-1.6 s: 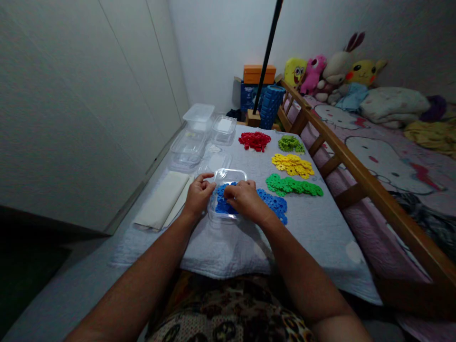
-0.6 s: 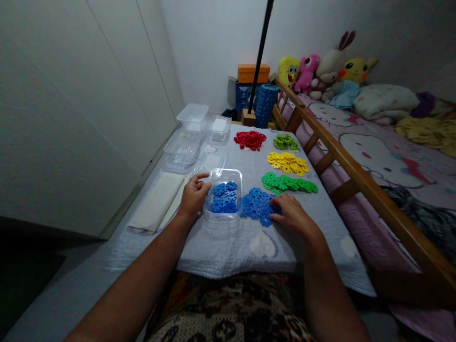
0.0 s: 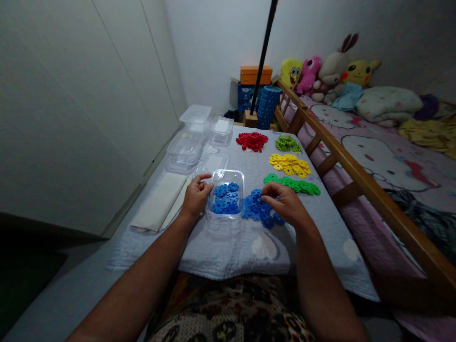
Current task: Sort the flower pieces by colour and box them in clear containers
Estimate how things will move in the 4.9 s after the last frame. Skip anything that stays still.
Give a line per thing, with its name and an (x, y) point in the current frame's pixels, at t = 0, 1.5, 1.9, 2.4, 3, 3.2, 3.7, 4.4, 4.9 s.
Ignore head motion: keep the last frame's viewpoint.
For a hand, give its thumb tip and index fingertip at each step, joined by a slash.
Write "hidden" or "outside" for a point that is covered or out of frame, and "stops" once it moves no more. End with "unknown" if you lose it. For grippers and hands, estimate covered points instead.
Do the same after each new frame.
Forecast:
blue flower piece: hidden (276, 200) (275, 200) (230, 192) hidden hidden hidden hidden hidden
blue flower piece: hidden hidden hidden hidden hidden (249, 208) (250, 203) (229, 191) hidden
right hand: (262, 198)/(262, 199) (274, 202)/(273, 200) (276, 196)/(275, 197) (233, 189)/(230, 187) (251, 200)/(249, 196) (246, 215)/(243, 202) (255, 204)/(250, 202) (234, 189)/(229, 188) (251, 186)/(246, 184)

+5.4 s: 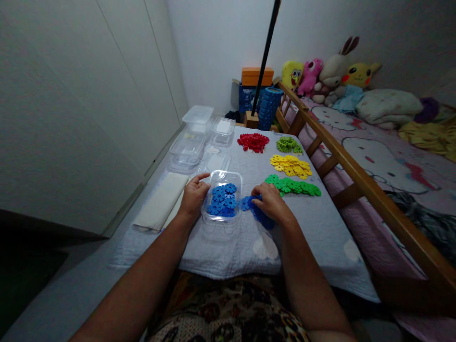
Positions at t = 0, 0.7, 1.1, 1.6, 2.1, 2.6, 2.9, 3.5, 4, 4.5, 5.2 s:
blue flower piece: (255, 199) (229, 192) hidden hidden hidden hidden hidden hidden hidden hidden hidden
blue flower piece: hidden hidden hidden (246, 202) (253, 198) (240, 186) (224, 189) hidden hidden hidden hidden
blue flower piece: hidden hidden hidden hidden hidden hidden hidden hidden (258, 197) (242, 193) hidden
right hand: (255, 200)/(252, 198) (233, 188)/(228, 187) (246, 184)/(241, 182) (244, 207)/(244, 198) (256, 196)/(255, 195) (243, 182)/(240, 180) (229, 183)/(225, 181) (260, 185)/(257, 183) (260, 199)/(258, 193) (246, 189)/(243, 190) (259, 184)/(254, 183)

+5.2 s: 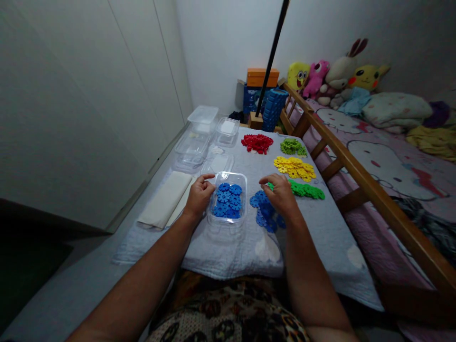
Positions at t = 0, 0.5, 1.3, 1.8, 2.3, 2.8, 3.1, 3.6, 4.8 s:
blue flower piece: hidden (256, 200) (247, 195) (233, 206) hidden hidden hidden hidden hidden
blue flower piece: hidden hidden hidden hidden hidden (265, 204) (261, 203) (240, 198) hidden
right hand: (263, 186)/(257, 185) (254, 204)/(252, 196) (251, 191)/(249, 191) (236, 204)/(232, 208) (269, 197)/(266, 195) (263, 207)/(262, 204) (262, 203)/(261, 202) (243, 194)/(241, 196) (262, 218)/(260, 208)

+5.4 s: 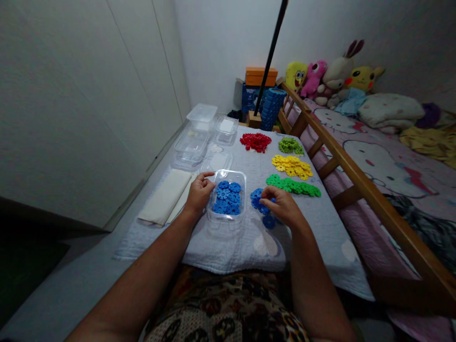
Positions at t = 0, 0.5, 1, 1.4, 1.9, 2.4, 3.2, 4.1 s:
blue flower piece: (259, 204) (222, 195) hidden hidden hidden hidden hidden hidden
blue flower piece: hidden hidden hidden (259, 199) (257, 197) (234, 197) hidden hidden
blue flower piece: hidden hidden hidden hidden hidden hidden (258, 195) (234, 189)
right hand: (261, 200)/(262, 201) (227, 196)/(223, 195) (262, 188)/(259, 187) (256, 204)/(257, 196) (261, 196)/(259, 197) (237, 193)/(232, 196) (257, 197)/(255, 190) (240, 186)/(236, 184)

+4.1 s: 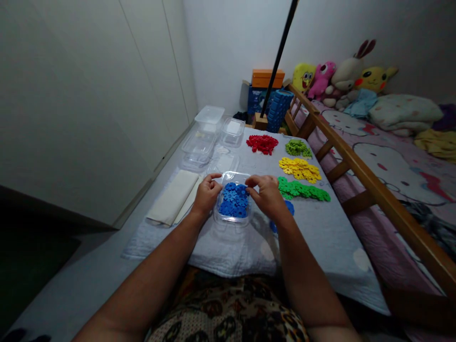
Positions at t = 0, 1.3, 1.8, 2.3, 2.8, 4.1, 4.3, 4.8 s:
blue flower piece: hidden (266, 196) (255, 191) (240, 201) hidden hidden hidden hidden
blue flower piece: hidden hidden hidden hidden (266, 197) (240, 196) hidden hidden
right hand: (247, 188)/(244, 187) (268, 197)/(267, 192) (259, 188)/(258, 189) (242, 203)/(239, 204) (269, 194)/(269, 190) (244, 193)/(238, 194) (254, 189)/(247, 188) (273, 208)/(271, 201)

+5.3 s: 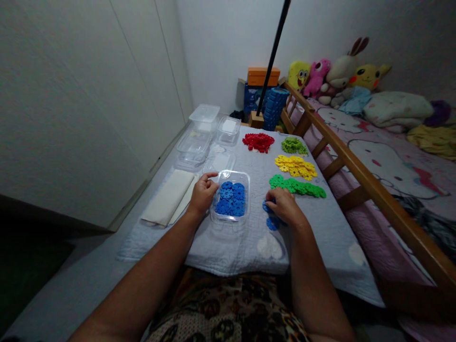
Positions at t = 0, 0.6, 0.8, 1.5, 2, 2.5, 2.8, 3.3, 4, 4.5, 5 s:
pile of blue flower pieces: (274, 215) (274, 215) (274, 215) (274, 215) (276, 209) (273, 207) (265, 203) stops
blue flower piece: hidden hidden hidden hidden hidden hidden hidden (277, 214) (279, 206) (234, 193) hidden
right hand: (268, 203)/(266, 202) (268, 204)/(267, 201) (268, 197)/(268, 197) (245, 185)/(240, 184) (274, 205)/(273, 195) (269, 223)/(274, 201) (263, 215)/(263, 198) (277, 220)/(279, 208) (284, 206)/(284, 207) (238, 196)/(234, 194) (256, 187)/(252, 185)

